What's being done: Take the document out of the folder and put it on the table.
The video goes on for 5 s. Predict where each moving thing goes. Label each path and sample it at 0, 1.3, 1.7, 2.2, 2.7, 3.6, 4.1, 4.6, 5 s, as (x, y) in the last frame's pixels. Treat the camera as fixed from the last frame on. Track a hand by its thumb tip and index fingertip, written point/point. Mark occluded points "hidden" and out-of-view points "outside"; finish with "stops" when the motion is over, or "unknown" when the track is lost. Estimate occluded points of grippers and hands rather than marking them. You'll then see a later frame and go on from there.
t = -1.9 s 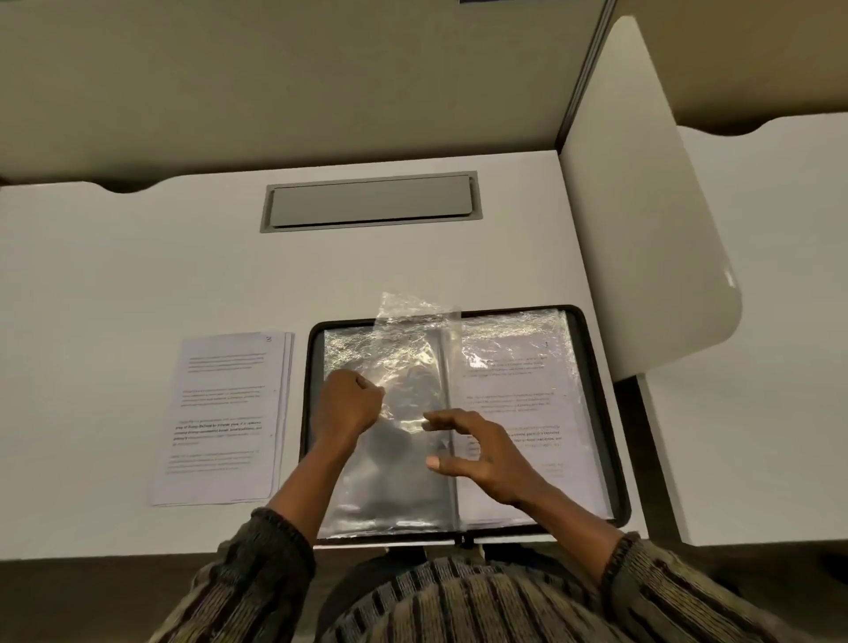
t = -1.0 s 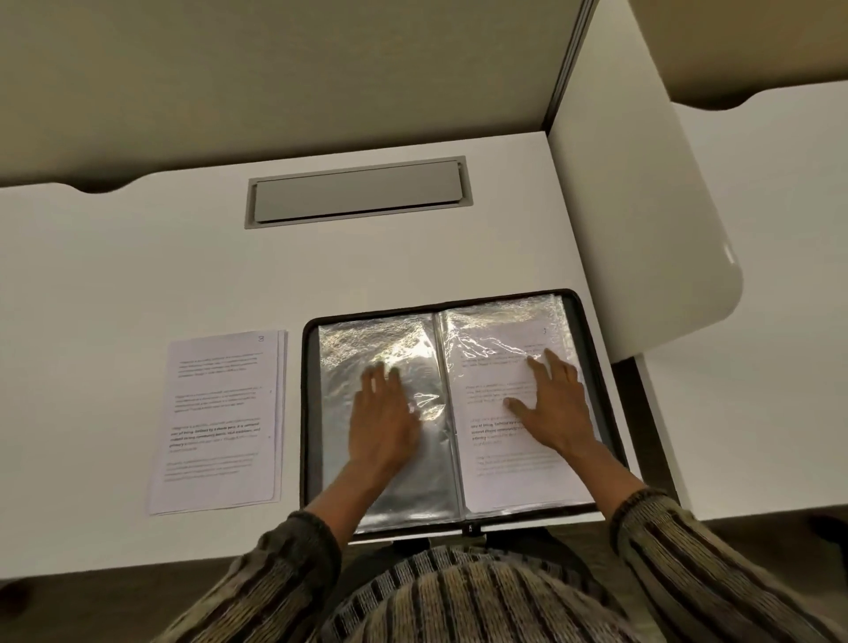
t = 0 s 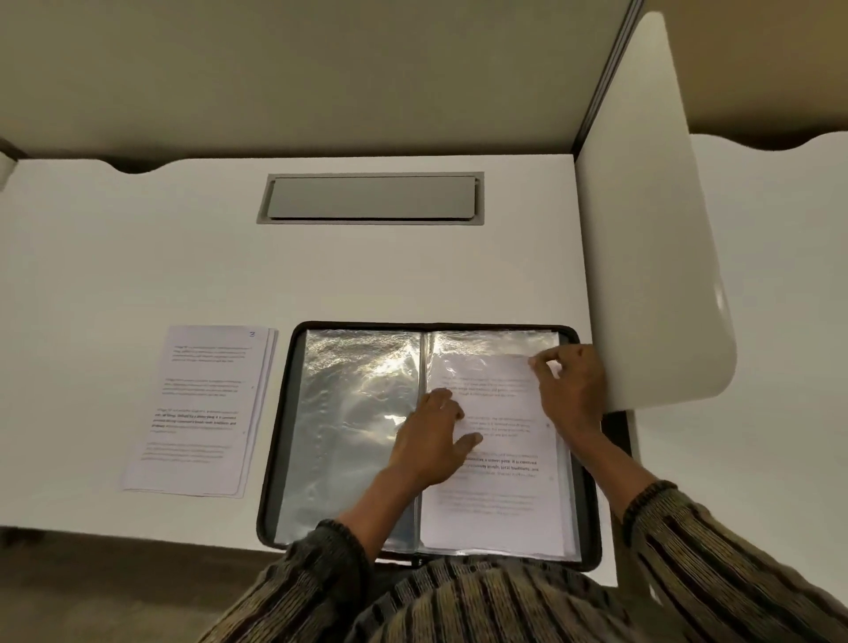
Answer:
printed paper sheet: (493, 451) (493, 451) (493, 451) (494, 443) (498, 407) (488, 300) (475, 286) (390, 305) (312, 347)
left hand: (478, 436)/(460, 415) (449, 333)/(468, 361) (451, 337)/(463, 373) (485, 451)/(434, 379) (488, 483)/(437, 386) (487, 483)/(440, 388) (490, 455)/(422, 380) (371, 343)/(318, 320) (268, 358)/(268, 361)
right hand: (534, 360)/(539, 363) (457, 345)/(470, 315) (493, 340)/(486, 346) (484, 370)/(505, 356) (490, 322)/(499, 312) (508, 229)/(516, 223) (495, 220)/(505, 216) (423, 256)/(436, 242) (344, 270)/(363, 236)

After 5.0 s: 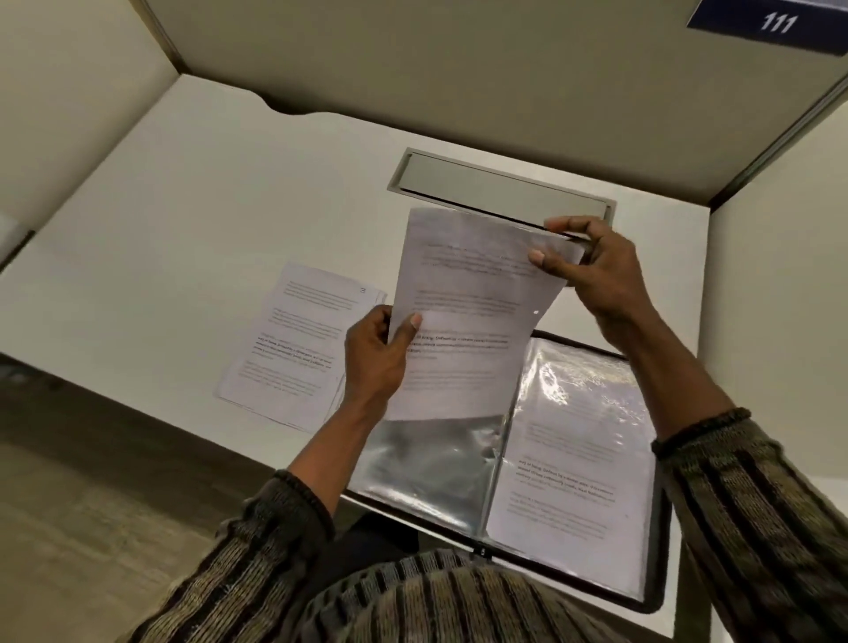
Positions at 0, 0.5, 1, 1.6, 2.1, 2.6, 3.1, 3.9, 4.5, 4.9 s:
printed paper sheet: (466, 318) (341, 333) (309, 342) stops
clear plastic sleeve: (582, 467) (582, 467) (582, 467) (582, 467) (582, 467) (582, 467) (582, 467) (577, 461) (501, 417) (444, 413)
left hand: (419, 316)/(416, 319) (294, 316)/(292, 318) (267, 319)/(253, 325) (306, 339)/(283, 309) (481, 414)/(476, 367) (502, 454)/(490, 395) (498, 456)/(487, 393) (497, 455)/(486, 398) (529, 375)/(492, 395) (425, 373)/(413, 380)
right hand: (533, 256)/(552, 229) (394, 345)/(401, 336) (345, 350)/(354, 343) (382, 363)/(382, 358) (529, 445)/(589, 448) (575, 484)/(643, 494) (595, 495)/(642, 491) (621, 500)/(659, 487) (478, 455)/(484, 421) (516, 457)/(540, 429)

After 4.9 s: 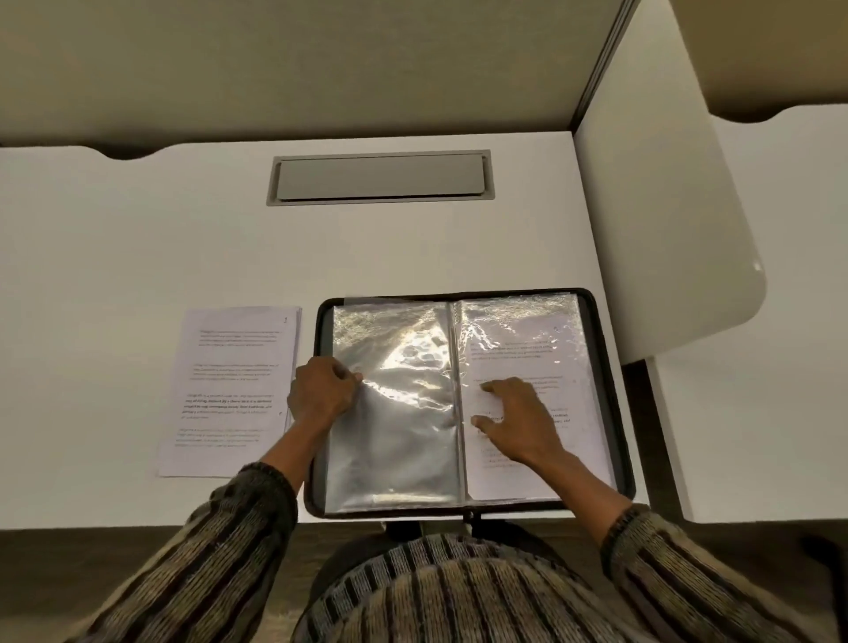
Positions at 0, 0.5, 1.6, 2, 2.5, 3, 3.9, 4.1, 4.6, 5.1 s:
printed paper sheet: (534, 408) (534, 408) (534, 408) (534, 408) (534, 408) (528, 402) (520, 352) (519, 329) (518, 273) (514, 198)
left hand: (362, 372)/(352, 383) (358, 380)/(320, 349) (514, 376)/(491, 375) (502, 306)/(500, 326) (499, 321)/(506, 333) (482, 298)/(502, 335) (534, 422)/(466, 349) (536, 424)/(469, 351) (534, 425)/(470, 351) (535, 412)/(468, 347)
right hand: (470, 418)/(484, 383) (522, 421)/(567, 383) (560, 316)/(561, 301) (543, 342)/(549, 310) (541, 275)/(545, 265) (527, 322)/(532, 300) (530, 267)/(534, 258) (521, 247)/(540, 237) (537, 210)/(551, 202) (554, 141)/(548, 138)

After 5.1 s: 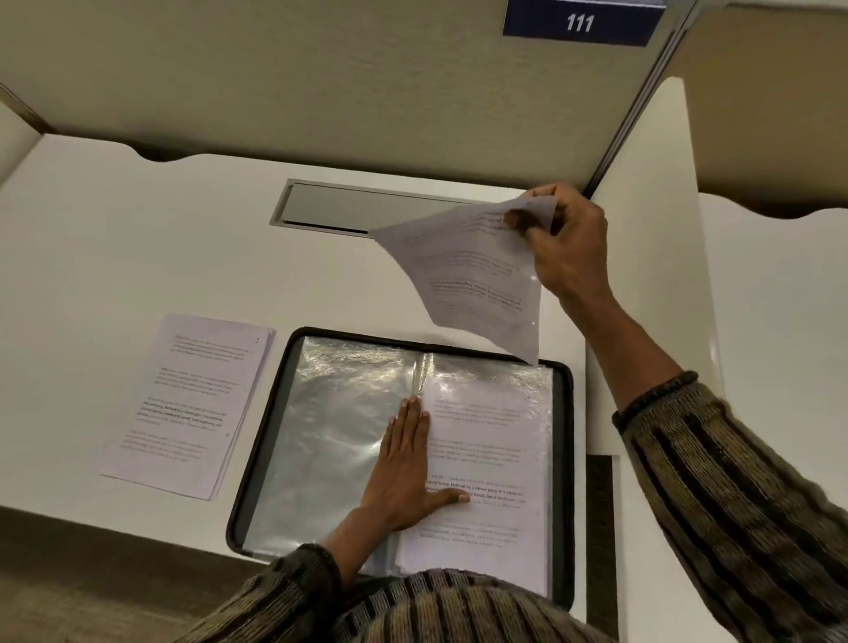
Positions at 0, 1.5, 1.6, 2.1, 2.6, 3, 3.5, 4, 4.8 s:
printed paper sheet: (477, 269) (201, 402) (195, 402) (195, 404) (187, 403) stops
clear plastic sleeve: (480, 465) (480, 465) (480, 465) (480, 465) (480, 465) (480, 465) (484, 470) (443, 468) (337, 449)
left hand: (472, 493)/(422, 406) (136, 392)/(127, 399) (130, 393)/(120, 400) (136, 409)/(110, 391) (277, 424)/(269, 390) (379, 462)/(368, 397) (391, 489)/(376, 406) (439, 436)/(400, 403) (307, 414)/(296, 426)
right hand: (522, 221)/(519, 216) (228, 418)/(243, 418) (221, 416)/(235, 417) (220, 408)/(236, 408) (358, 432)/(357, 434) (446, 463)/(474, 439) (498, 448)/(541, 421) (453, 439)/(445, 440) (508, 484)/(545, 463)

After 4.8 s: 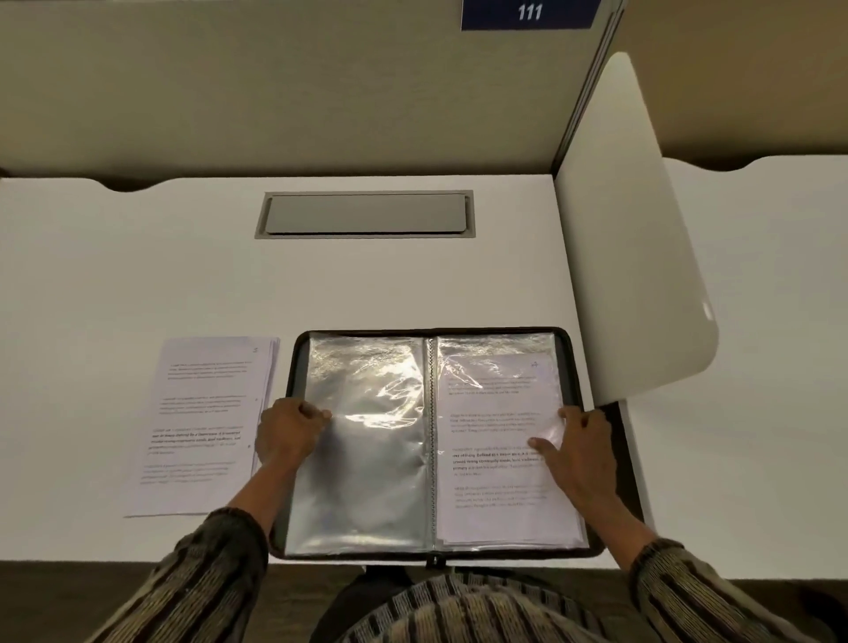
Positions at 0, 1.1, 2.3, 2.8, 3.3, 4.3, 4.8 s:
printed paper sheet: (506, 447) (506, 447) (506, 447) (503, 445) (502, 419) (499, 334) (493, 296)
left hand: (328, 411)/(320, 424) (422, 402)/(413, 416) (518, 359)/(491, 380) (512, 405)/(460, 379) (496, 463)/(438, 383) stops
right hand: (530, 443)/(560, 418) (557, 430)/(561, 429) (476, 330)/(478, 326) (492, 369)/(506, 350) (516, 325)/(511, 319) (512, 268)/(532, 265) (526, 266)/(536, 268)

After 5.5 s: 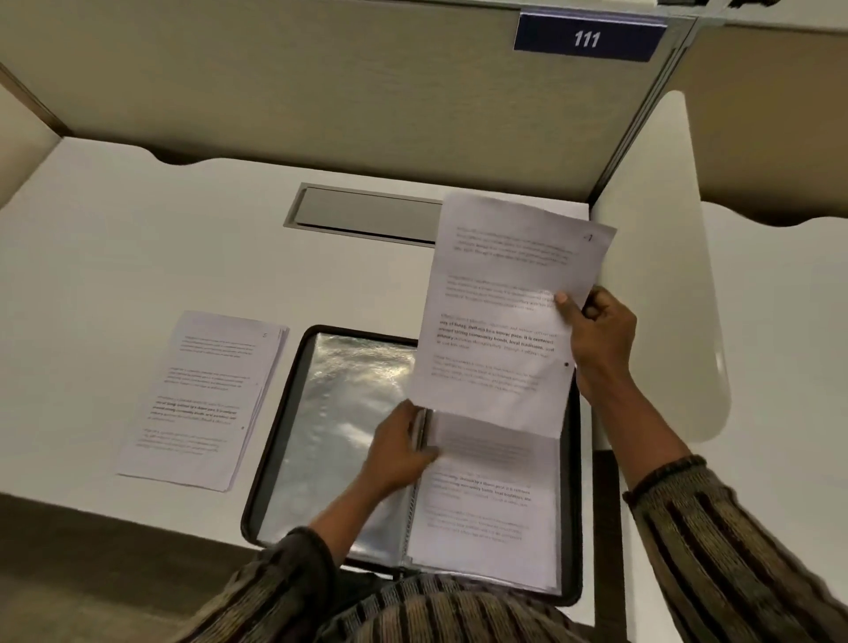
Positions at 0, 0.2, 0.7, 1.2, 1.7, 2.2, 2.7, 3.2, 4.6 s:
printed paper sheet: (506, 316) (483, 363) (337, 418) (208, 406) (209, 397) (196, 395) (202, 398) stops
clear plastic sleeve: (488, 475) (488, 475) (488, 475) (488, 475) (488, 475) (488, 475) (488, 475) (491, 465) (355, 446)
left hand: (442, 450)/(430, 406) (380, 409)/(389, 404) (273, 404)/(275, 417) (145, 378)/(143, 393) (150, 374)/(137, 383) (228, 381)/(215, 370) (401, 453)/(400, 419) (433, 515)/(440, 430) (331, 394)/(314, 400)
right hand: (556, 296)/(562, 294) (534, 334)/(536, 331) (386, 380)/(392, 377) (252, 402)/(263, 399) (246, 390)/(264, 395) (315, 406)/(322, 420) (465, 458)/(477, 454) (508, 462)/(556, 462) (483, 480)/(524, 444)

